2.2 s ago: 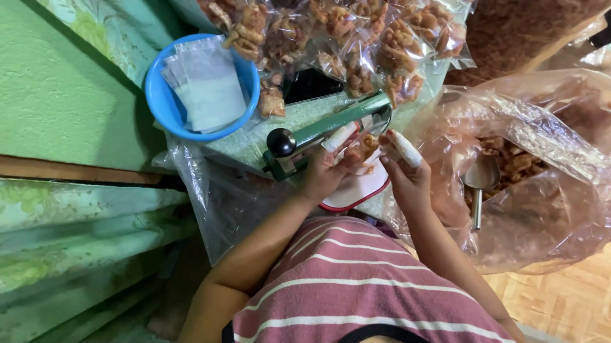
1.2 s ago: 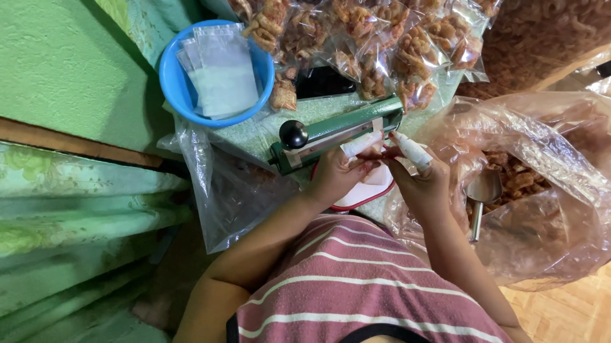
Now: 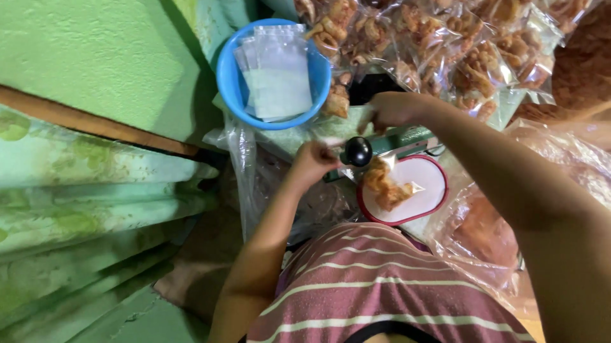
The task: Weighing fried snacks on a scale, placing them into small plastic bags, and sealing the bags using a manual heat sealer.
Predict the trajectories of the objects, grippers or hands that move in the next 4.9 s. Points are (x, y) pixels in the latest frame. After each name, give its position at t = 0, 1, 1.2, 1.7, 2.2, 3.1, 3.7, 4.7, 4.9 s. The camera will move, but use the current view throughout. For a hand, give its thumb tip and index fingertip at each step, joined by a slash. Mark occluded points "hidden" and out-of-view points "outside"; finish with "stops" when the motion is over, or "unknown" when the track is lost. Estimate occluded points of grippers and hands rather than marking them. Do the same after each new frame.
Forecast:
small clear bag of fried snacks: (384, 181) (397, 173) (398, 173) (398, 168) (396, 177) (321, 206) (298, 188) hidden hidden
small clear plastic snack bag: hidden hidden hidden hidden hidden hidden hidden (428, 166) (454, 202)
green heat sealer with black knob: (387, 146) (395, 144) (395, 144) (401, 136) (401, 143) stops
left hand: (352, 161)/(348, 156) (377, 120)/(354, 132) (378, 113)/(354, 134) (374, 109)/(351, 132) (383, 116)/(356, 136) (315, 194)/(310, 196) (297, 139)/(293, 111) (434, 171)/(440, 154) (463, 217)/(466, 197)
right hand: (373, 136)/(373, 134) (387, 125)/(395, 125) (384, 122)/(392, 122) (409, 184)/(410, 162) (401, 197)/(404, 165) (355, 223)/(342, 187) (449, 211)/(446, 181) (534, 246)/(535, 253) (524, 233)/(528, 238)

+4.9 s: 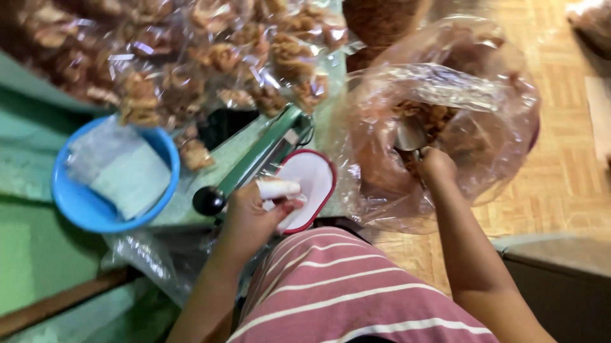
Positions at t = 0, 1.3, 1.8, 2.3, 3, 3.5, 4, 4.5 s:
small clear plastic snack bag: (289, 197) (272, 232) (287, 219) (284, 212) (285, 213) (284, 215) (278, 218) (294, 192)
metal scoop: (411, 139) hidden hidden hidden (435, 118) (411, 120) (410, 133) (402, 144)
left hand: (304, 203)/(295, 186) (267, 227)/(276, 216) (290, 230)/(288, 210) (280, 223)/(288, 202) (283, 221)/(293, 201) (284, 223)/(290, 202) (280, 226)/(283, 205) (294, 207)/(300, 183)
right hand: (411, 157)/(418, 157) (429, 118)/(430, 131) (483, 94)/(496, 80) (495, 123)/(502, 110) (444, 116)/(447, 128) (433, 134)/(433, 135) (450, 121)/(457, 126) (412, 163)/(410, 163)

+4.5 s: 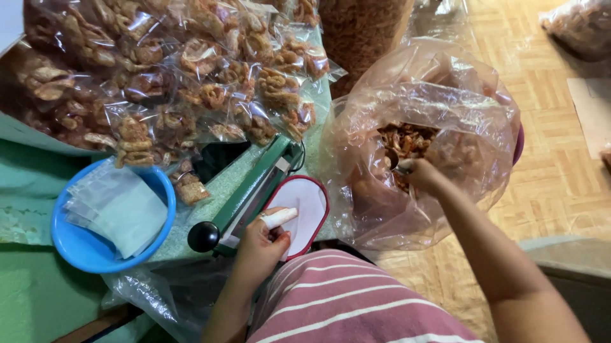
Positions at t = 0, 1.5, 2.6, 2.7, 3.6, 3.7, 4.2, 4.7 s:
small clear plastic snack bag: (286, 220) (407, 142) (410, 160) (414, 160) (428, 161) (430, 161) (410, 150) (405, 146)
metal scoop: (392, 162) (430, 173) (440, 167) (442, 161) (457, 160) (461, 157) (472, 156) (397, 143)
left hand: (288, 235)/(292, 211) (411, 147)/(404, 145) (401, 165)/(416, 148) (406, 166)/(415, 159) (411, 166)/(419, 160) (413, 165)/(419, 159) (394, 156)/(401, 146) (398, 150)/(399, 133)
right hand: (403, 181)/(401, 181) (424, 200)/(429, 189) (472, 188)/(488, 184) (470, 185)/(495, 185) (494, 169)/(508, 175) (500, 164)/(517, 176) (497, 178)/(510, 184) (418, 156)/(424, 141)

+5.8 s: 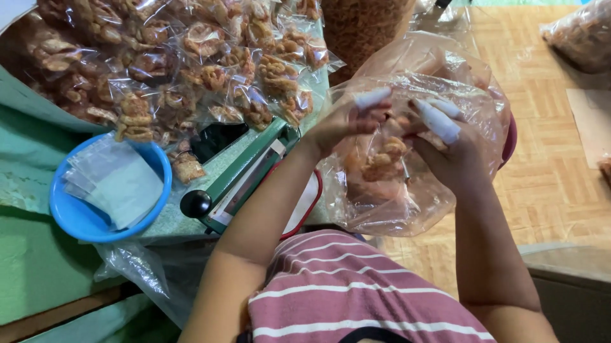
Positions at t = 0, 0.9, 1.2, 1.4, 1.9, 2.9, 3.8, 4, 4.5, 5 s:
small clear plastic snack bag: (385, 152) (302, 183) (284, 190) (290, 194) (308, 184) (289, 189) (312, 177) (307, 177) (289, 185) (278, 176)
golden fried snack piece: hidden hidden hidden hidden hidden hidden (354, 144) (333, 161) (295, 180) hidden
left hand: (381, 126)/(391, 93) (309, 211)/(311, 190) (296, 214)/(285, 199) (300, 216)/(291, 196) (315, 208)/(308, 175) (300, 208)/(287, 194) (310, 189)/(303, 172) (306, 197)/(295, 174) (301, 205)/(289, 190) (301, 200)/(269, 153)
right hand: (406, 137)/(411, 115) (398, 142)/(392, 129) (389, 156)/(394, 151) (386, 158)/(391, 155) (405, 138)/(417, 113) (386, 143)/(384, 138) (375, 145)/(371, 93) (344, 161)/(349, 155) (306, 164)/(294, 141) (301, 186)/(286, 152)

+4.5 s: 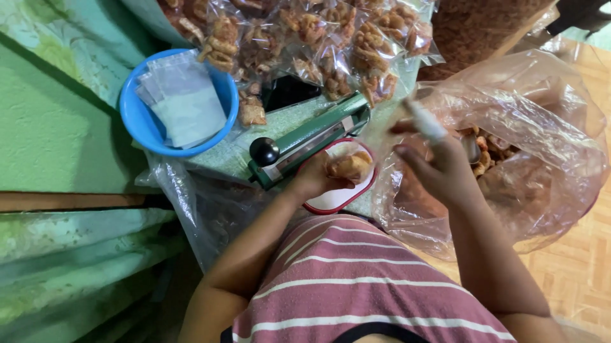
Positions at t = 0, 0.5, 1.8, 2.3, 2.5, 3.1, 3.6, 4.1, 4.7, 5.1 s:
small clear plastic snack bag: (350, 167) (354, 155) (313, 190) (277, 177) (302, 177) (321, 165) (318, 166) (316, 162) (334, 175) (322, 150)
left hand: (355, 190)/(348, 171) (367, 188)/(352, 128) (279, 190)/(267, 174) (236, 190)/(221, 176) (268, 169)/(258, 163) (275, 149)/(280, 132) (276, 116)/(264, 139) (271, 108)/(262, 134) (290, 107)/(276, 127) (336, 175)/(298, 118)
right hand: (396, 155)/(394, 126) (378, 175)/(371, 134) (309, 175)/(301, 162) (247, 149)/(237, 148) (280, 135)/(287, 132) (303, 120)/(305, 121) (294, 119)/(303, 115) (327, 174)/(316, 146) (341, 188)/(334, 159) (349, 182)/(366, 119)

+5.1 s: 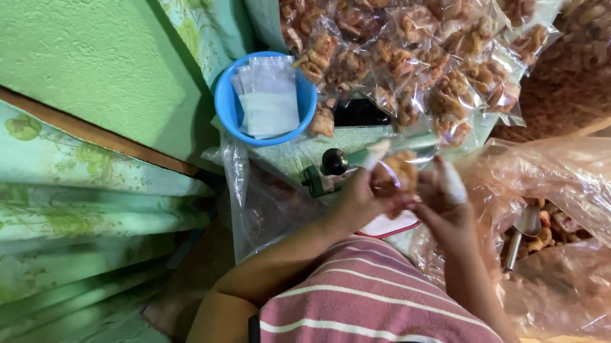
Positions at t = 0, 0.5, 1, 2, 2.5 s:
small clear plastic snack bag: (396, 173) (253, 165) hidden hidden hidden
left hand: (410, 200)/(384, 138) (267, 182)/(258, 182) (326, 219)/(323, 215) (389, 212)/(392, 198) (390, 212)/(381, 202)
right hand: (410, 211)/(446, 158) (433, 201)/(459, 160) (394, 207)/(399, 188) (397, 201)/(401, 182) (400, 199)/(402, 181)

